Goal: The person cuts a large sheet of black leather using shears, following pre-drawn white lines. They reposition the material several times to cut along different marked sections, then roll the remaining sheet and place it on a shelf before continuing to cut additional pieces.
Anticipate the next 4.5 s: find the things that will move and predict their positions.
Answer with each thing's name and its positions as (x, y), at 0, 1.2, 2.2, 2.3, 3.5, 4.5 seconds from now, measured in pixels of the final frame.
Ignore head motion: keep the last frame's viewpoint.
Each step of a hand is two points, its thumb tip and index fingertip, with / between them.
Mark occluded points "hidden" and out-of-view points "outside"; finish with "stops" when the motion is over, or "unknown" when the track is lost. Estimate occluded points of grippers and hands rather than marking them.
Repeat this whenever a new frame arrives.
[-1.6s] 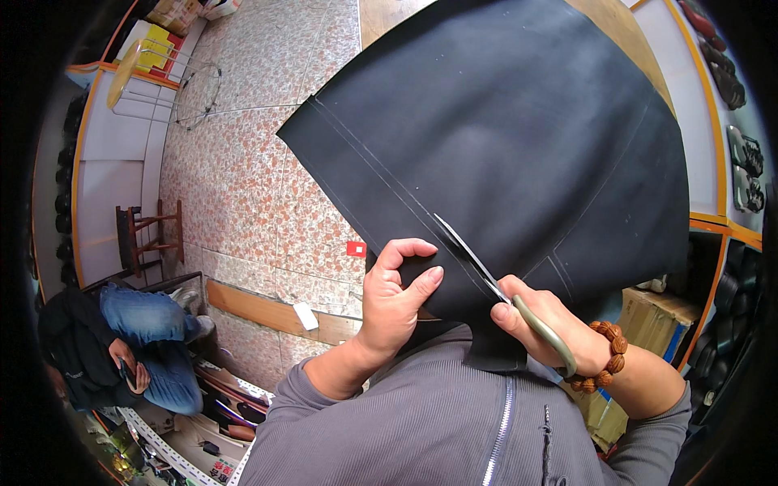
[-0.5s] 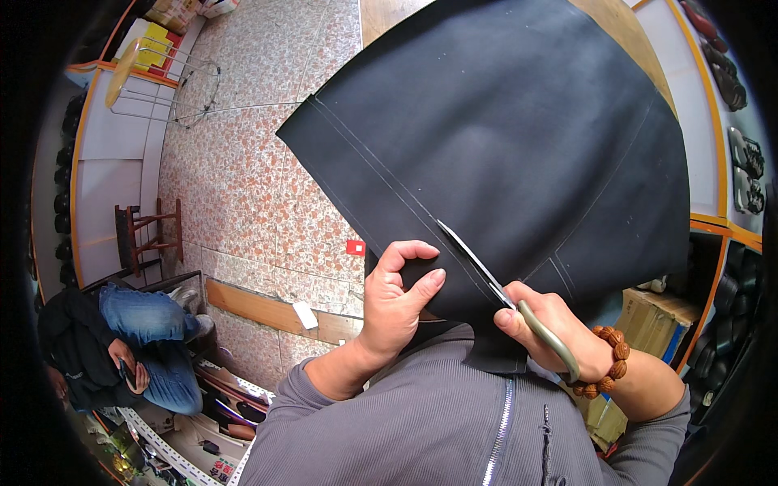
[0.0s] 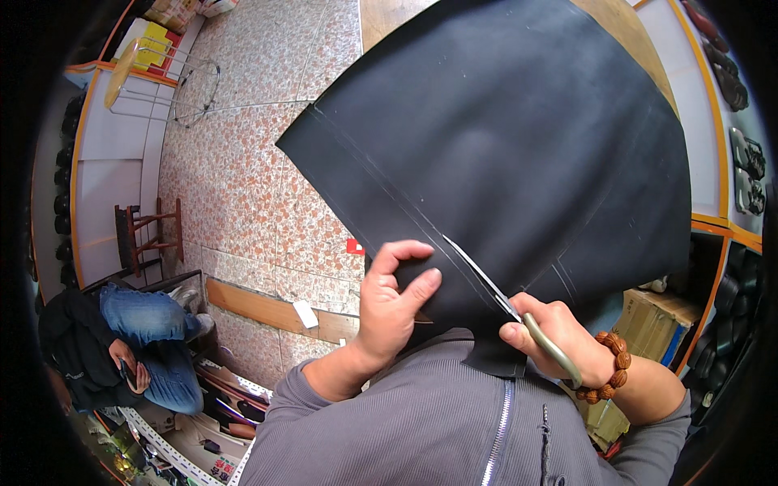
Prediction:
large shears with red and olive handles: (509, 310) (494, 294) (485, 298) (485, 299) (479, 291) (466, 283)
large black leather sheet: (506, 164) (496, 152) (496, 162) (497, 162) (495, 151) (495, 146)
black leather strip: (387, 227) (382, 228) (408, 274) (411, 279) (399, 268) (400, 267)
left hand: (434, 271)/(425, 248) (427, 269)/(417, 248) (407, 268)/(395, 243) (407, 268)/(396, 243) (378, 244)/(362, 213) (381, 248)/(365, 220)
right hand: (498, 334)/(507, 321) (484, 314)/(498, 310) (474, 321)/(490, 311) (474, 322)/(490, 311) (469, 318)/(484, 305) (456, 309)/(476, 300)

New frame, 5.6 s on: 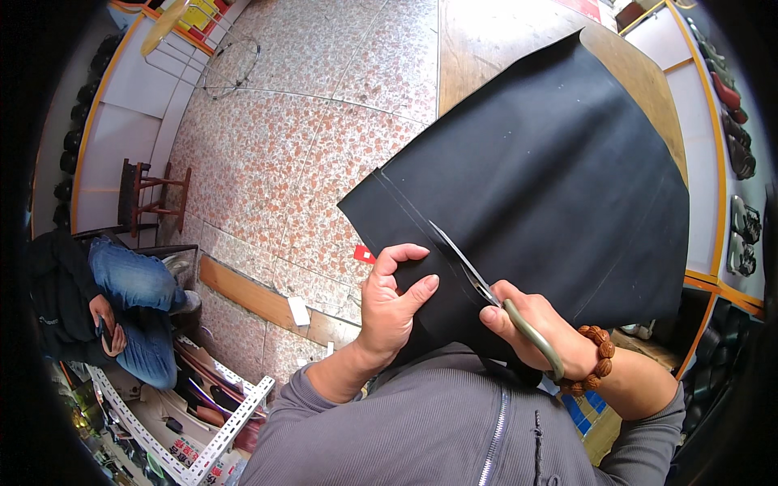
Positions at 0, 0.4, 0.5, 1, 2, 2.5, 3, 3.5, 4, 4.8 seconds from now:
large shears with red and olive handles: (489, 295) (488, 295) (487, 295) (487, 297) (474, 286) (475, 290) (477, 292) (459, 270) stops
black leather strip: (445, 300) (445, 300) (445, 300) (444, 301) (437, 296) (439, 297) (439, 298) (433, 289) (436, 289) (428, 278)
left hand: (436, 278)/(424, 253) (437, 278)/(416, 231) (436, 279)/(412, 227) (436, 279)/(406, 224) (410, 258)/(382, 211) (411, 260)/(384, 215) (412, 259)/(385, 215) (409, 262)/(383, 213) (411, 263)/(381, 211) (389, 232)/(371, 190)
right hand: (479, 315)/(497, 312) (479, 316)/(494, 309) (478, 316)/(494, 309) (475, 319)/(490, 310) (462, 307)/(478, 307) (463, 311)/(478, 308) (465, 317)/(478, 308) (445, 294)/(467, 289) (450, 296)/(467, 293) (447, 289)/(463, 277)

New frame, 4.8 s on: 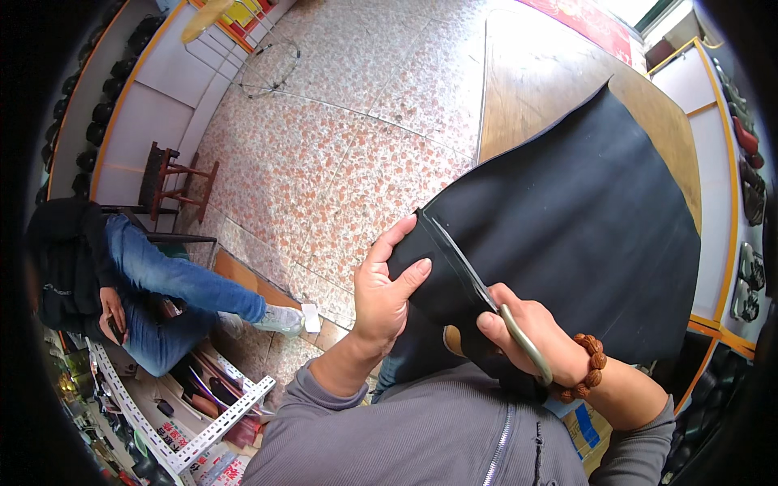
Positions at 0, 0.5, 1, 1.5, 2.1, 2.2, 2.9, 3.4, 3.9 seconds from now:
large shears with red and olive handles: (490, 300) (489, 296) (490, 296) (480, 285) (544, 346) (557, 367) (627, 407) (630, 371) (620, 393)
large black leather sheet: (576, 238) (579, 237) (579, 236) (576, 234) (616, 261) stops
black leather strip: (456, 306) (456, 306) (458, 307) (450, 309) (480, 355) (495, 369) (576, 418) (584, 314) (542, 283)
left hand: (427, 261)/(413, 219) (429, 263)/(414, 222) (432, 268)/(419, 225) (430, 271)/(416, 227) (482, 312)/(414, 216) (515, 339)/(451, 223) (613, 432)/(668, 386) (693, 266)/(629, 108) (466, 309)/(449, 270)
right hand: (476, 320)/(488, 309) (471, 312)/(488, 306) (474, 315)/(489, 302) (462, 301)/(479, 302) (513, 392)/(519, 350) (526, 401)/(534, 362) (603, 442)/(613, 394) (629, 392)/(614, 353) (620, 402)/(610, 379)

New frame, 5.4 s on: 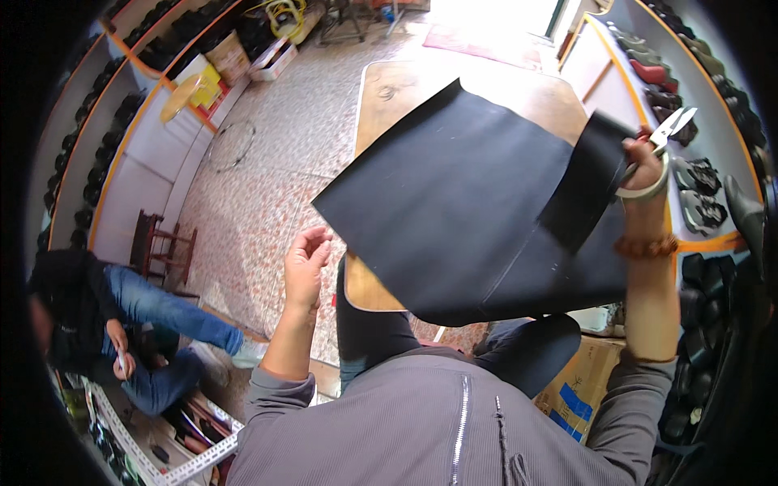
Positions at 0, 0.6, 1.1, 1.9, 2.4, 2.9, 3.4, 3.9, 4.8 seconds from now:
large shears with red and olive handles: (656, 141) (630, 235) (627, 306) (681, 317) (636, 282) (565, 340) (519, 368) (494, 394) (477, 375)
large black leather sheet: (468, 207) (468, 207) (497, 222) (520, 234) (526, 202) (503, 207) (495, 227) (495, 241) (492, 249)
black leather strip: (585, 182) (555, 130) (555, 130) (555, 130) hidden hidden hidden hidden hidden
left hand: (330, 246)/(326, 230) (349, 242)/(342, 219) (370, 145)/(359, 145) (291, 142)/(289, 147) (452, 69)/(440, 26) (451, 336)/(451, 324) (429, 308)/(446, 318) (451, 349)/(462, 353) (458, 374)/(465, 368)
right hand: (628, 139)/(635, 126) (614, 233)/(623, 223) (618, 295)/(628, 295) (665, 305)/(684, 300) (618, 281)/(635, 270) (548, 339)/(558, 326) (504, 384)/(512, 360) (487, 418)/(490, 399) (479, 390)/(471, 388)

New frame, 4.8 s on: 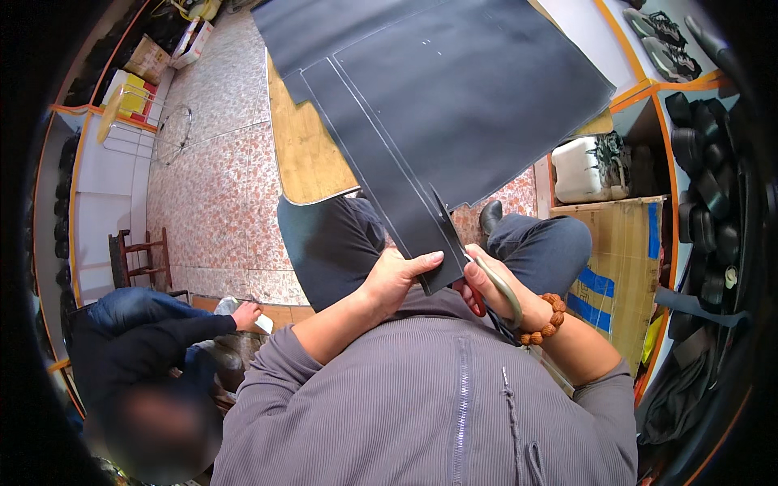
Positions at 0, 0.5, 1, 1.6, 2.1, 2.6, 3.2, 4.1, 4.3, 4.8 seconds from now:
large shears with red and olive handles: (461, 248) (458, 243) (457, 244) (456, 242) (456, 242) (456, 242) (457, 245) (455, 232) stops
left hand: (438, 253)/(445, 246) (422, 236)/(422, 221) (424, 239)/(420, 212) (429, 241)/(426, 218) (428, 240)/(426, 217) (429, 242)/(427, 220) (428, 242)/(426, 225) (417, 222)/(415, 210) stops
right hand: (467, 263)/(460, 269) (463, 260)/(458, 264) (462, 262)/(459, 266) (457, 266)/(457, 262) (457, 266)/(458, 263) (455, 266)/(456, 262) (452, 269)/(459, 265) (451, 256)/(460, 252) (447, 245)/(456, 246) (446, 251)/(455, 245)

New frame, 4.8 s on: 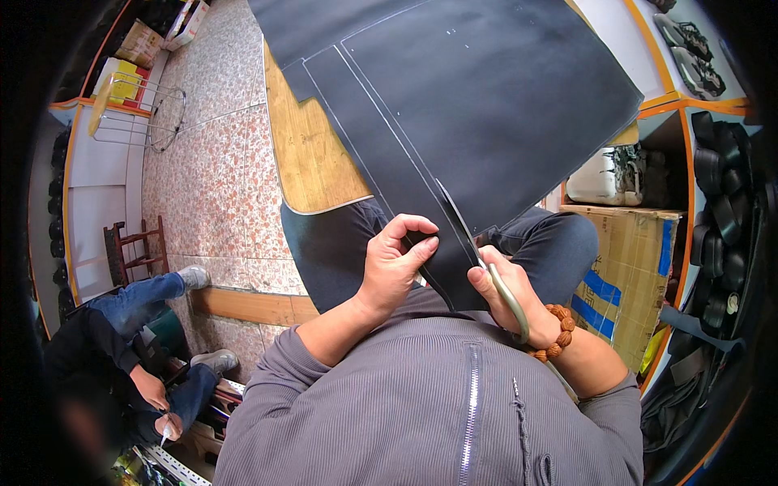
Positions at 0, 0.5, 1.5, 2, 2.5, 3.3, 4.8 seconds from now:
large shears with red and olive handles: (473, 248) (475, 251) (466, 243) (467, 246) (479, 262) (477, 230) (460, 249)
large black leather sheet: (450, 92) (449, 94) (447, 99) (450, 102) (447, 109) (390, 60) (441, 101)
left hand: (436, 241)/(433, 229) (436, 245)/(433, 233) (438, 264)/(438, 254) (435, 246)/(434, 239) (421, 237)/(416, 222) (448, 221)/(445, 208) (421, 228)/(418, 223)
right hand: (467, 272)/(473, 260) (467, 278)/(471, 268) (458, 267)/(465, 260) (458, 268)/(463, 261) (469, 287)/(475, 267) (489, 248)/(468, 248) (456, 271)/(457, 264)

